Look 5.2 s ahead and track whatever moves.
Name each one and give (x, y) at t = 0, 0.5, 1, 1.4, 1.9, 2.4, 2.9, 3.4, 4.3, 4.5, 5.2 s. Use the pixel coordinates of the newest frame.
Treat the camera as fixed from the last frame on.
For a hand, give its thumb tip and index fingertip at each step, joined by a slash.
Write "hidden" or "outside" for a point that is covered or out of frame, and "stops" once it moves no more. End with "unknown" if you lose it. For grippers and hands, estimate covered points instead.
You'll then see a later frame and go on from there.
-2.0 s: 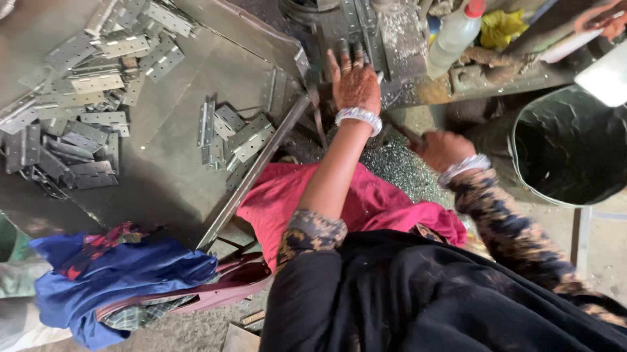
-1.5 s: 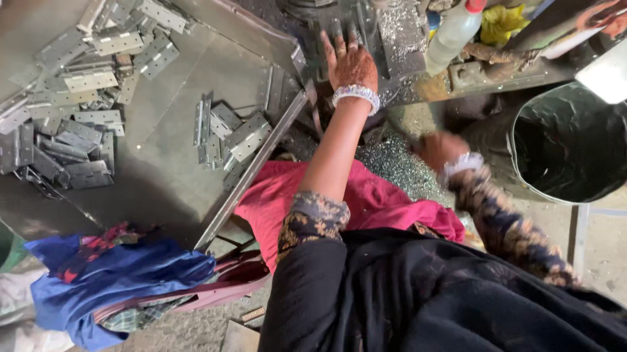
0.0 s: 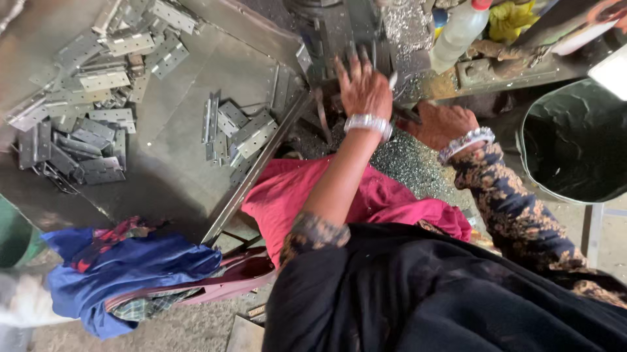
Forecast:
dark metal press lever: (404, 114) (409, 142) (408, 139) (409, 138) (410, 137) (430, 137) (430, 137) (408, 127) (409, 134) (409, 138) (409, 125)
steel hinge: (364, 57) (360, 50) (363, 37) (359, 26) (365, 28) (365, 28) (365, 28) (365, 28) hidden hidden hidden
steel hinge: (254, 134) (254, 134) (254, 134) (254, 134) (254, 134) (253, 125) (342, 123) (373, 63) (360, 44) (363, 42) (358, 18)
left hand: (385, 83)/(373, 87) (383, 68)/(372, 68) (373, 66)/(372, 68) (371, 59)/(368, 48) (340, 75)/(338, 57) (256, 125)/(253, 112) (344, 125)/(333, 99) (387, 83)/(370, 68) (375, 66)/(371, 63) (374, 67)/(371, 59) (368, 48)/(365, 43)
right hand: (399, 128)/(427, 123) (408, 156)/(425, 155) (409, 154)/(420, 148) (410, 155)/(428, 156) (414, 151)/(427, 140) (350, 148)/(352, 132) (357, 137)/(361, 113) (412, 143)/(429, 137) (412, 149)/(430, 147) (409, 151)/(424, 151) (413, 152)/(431, 154)

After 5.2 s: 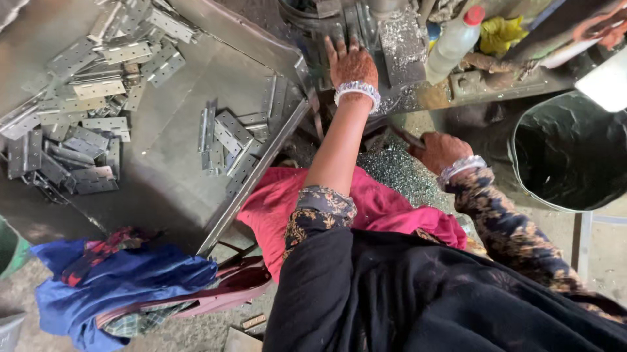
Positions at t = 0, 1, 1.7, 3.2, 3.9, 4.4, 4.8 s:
steel hinge: (355, 31) (363, 72) (360, 49) (359, 32) (359, 32) hidden hidden
steel hinge: (207, 126) (207, 126) (207, 126) (206, 123) (359, 86) (364, 68) (359, 65)
left hand: (365, 60)/(361, 55) (385, 92)/(372, 86) (377, 73)/(366, 68) (209, 111)/(201, 110) (369, 103)/(371, 90) (375, 85)/(367, 85) (377, 82)/(364, 73)
right hand: (409, 161)/(426, 163) (400, 158)/(418, 149) (411, 156)/(430, 158) (404, 154)/(426, 152) (400, 132)/(422, 96) (406, 148)/(424, 139) (409, 156)/(427, 156)

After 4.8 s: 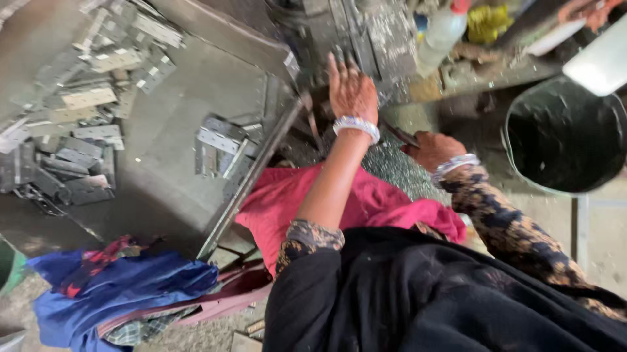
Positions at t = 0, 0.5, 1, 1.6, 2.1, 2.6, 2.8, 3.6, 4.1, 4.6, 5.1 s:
dark metal press lever: (401, 134) (398, 136) (398, 142) (397, 126) (403, 128) (402, 147) (400, 137) (398, 134) stops
steel hinge: (350, 61) (353, 43) (345, 30) (352, 44) (356, 36) (354, 54) (350, 51) (347, 31) stops
left hand: (368, 77)/(355, 68) (365, 70)/(357, 64) (358, 61)/(356, 53) (368, 75)/(353, 59) (377, 76)/(378, 65) (373, 71)/(358, 70) (365, 73)/(359, 72) (354, 65)/(351, 57) (311, 99)/(305, 89) (235, 123)/(193, 114) (236, 143)/(235, 141)
right hand: (404, 149)/(422, 148) (406, 152)/(424, 151) (401, 155)/(415, 157) (403, 140)/(423, 137) (397, 139)/(416, 132) (398, 158)/(415, 157) (404, 152)/(422, 146) (403, 154)/(424, 150) (404, 145)/(422, 144) stops

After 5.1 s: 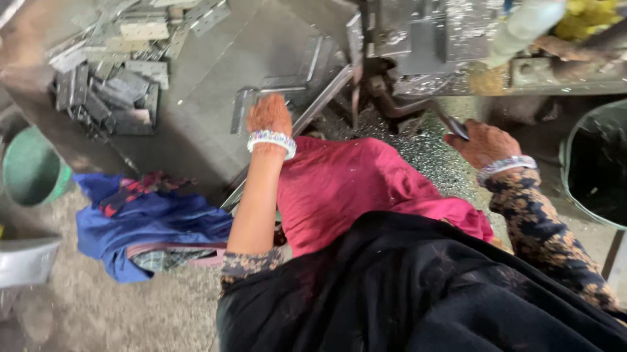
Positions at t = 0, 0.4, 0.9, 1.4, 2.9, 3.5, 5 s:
dark metal press lever: (450, 121) (449, 123) (449, 117) (447, 126) (440, 130) (458, 114) (445, 133)
steel hinge: (268, 101) (366, 0) (423, 46) (419, 30) (422, 3) (434, 25) (425, 10)
left hand: (278, 102)/(277, 100) (355, 41)/outside (439, 72)/(420, 46) (434, 55)/(421, 44) (420, 39)/(417, 25) (430, 70)/(419, 48) (424, 47)/(418, 42)
right hand: (444, 138)/(467, 138) (444, 137)/(466, 136) (443, 138)/(450, 114) (449, 144)/(467, 144) (440, 147)/(454, 153) (452, 129)/(474, 122) (441, 144)/(456, 149)

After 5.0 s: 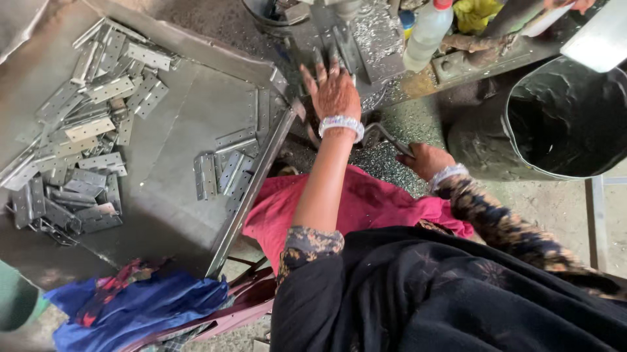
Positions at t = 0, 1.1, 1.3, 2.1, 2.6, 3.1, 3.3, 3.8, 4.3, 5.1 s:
dark metal press lever: (395, 142) (396, 125) (397, 131) (393, 131) (394, 132) (393, 131) (393, 131) (387, 128) (394, 140) (394, 143)
steel hinge: (206, 176) (205, 177) (201, 163) (275, 62) (278, 72) (278, 65) (279, 76) (353, 92) (336, 69) (333, 57)
left hand: (348, 76)/(343, 72) (230, 165)/(228, 168) (204, 166)/(205, 166) (267, 69)/(262, 60) (267, 64)/(260, 62) (266, 71)/(260, 69) (272, 72)/(263, 74) (367, 107)/(345, 105) (360, 79)/(341, 76) (353, 76)/(344, 70)
right hand: (394, 153)/(410, 153) (398, 144)/(423, 139) (395, 146)/(418, 140) (394, 148)/(409, 140) (395, 146)/(412, 139) (393, 149)/(411, 139) (395, 147)/(413, 137) (389, 150)/(411, 137) (397, 154)/(412, 149) (398, 156)/(414, 154)

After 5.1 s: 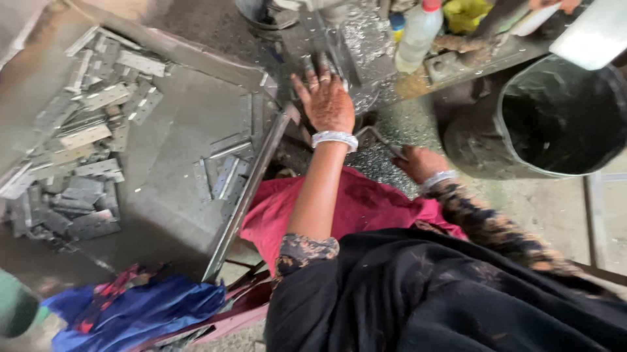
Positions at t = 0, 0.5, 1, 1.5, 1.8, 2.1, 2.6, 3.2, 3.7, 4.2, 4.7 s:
dark metal press lever: (387, 145) (386, 135) (388, 117) (389, 130) (379, 122) (390, 146) (388, 143) (387, 142) (392, 144) (381, 128) (383, 123)
steel hinge: (323, 61) (320, 43) (328, 60) (327, 39) (329, 72) (325, 69) (324, 56) (320, 45) (317, 38) stops
steel hinge: (252, 114) (252, 114) (252, 114) (252, 114) (252, 114) (252, 114) (252, 114) (252, 114) (252, 114) (241, 105) (240, 109)
left hand: (344, 79)/(335, 73) (335, 74)/(330, 66) (348, 85)/(331, 72) (354, 64)/(345, 67) (353, 87)/(337, 84) (351, 87)/(336, 78) (340, 80)/(334, 71) (338, 75)/(331, 69) (336, 61)/(332, 58) (248, 112)/(240, 108) (260, 115)/(231, 105)
right hand: (391, 157)/(407, 155) (393, 154)/(411, 149) (393, 137)/(408, 120) (386, 138)/(404, 128) (381, 140)/(403, 128) (389, 156)/(405, 151) (389, 158)/(406, 155) (394, 157)/(408, 155) (396, 158)/(409, 153) (387, 110)/(400, 104) (389, 130)/(406, 111)

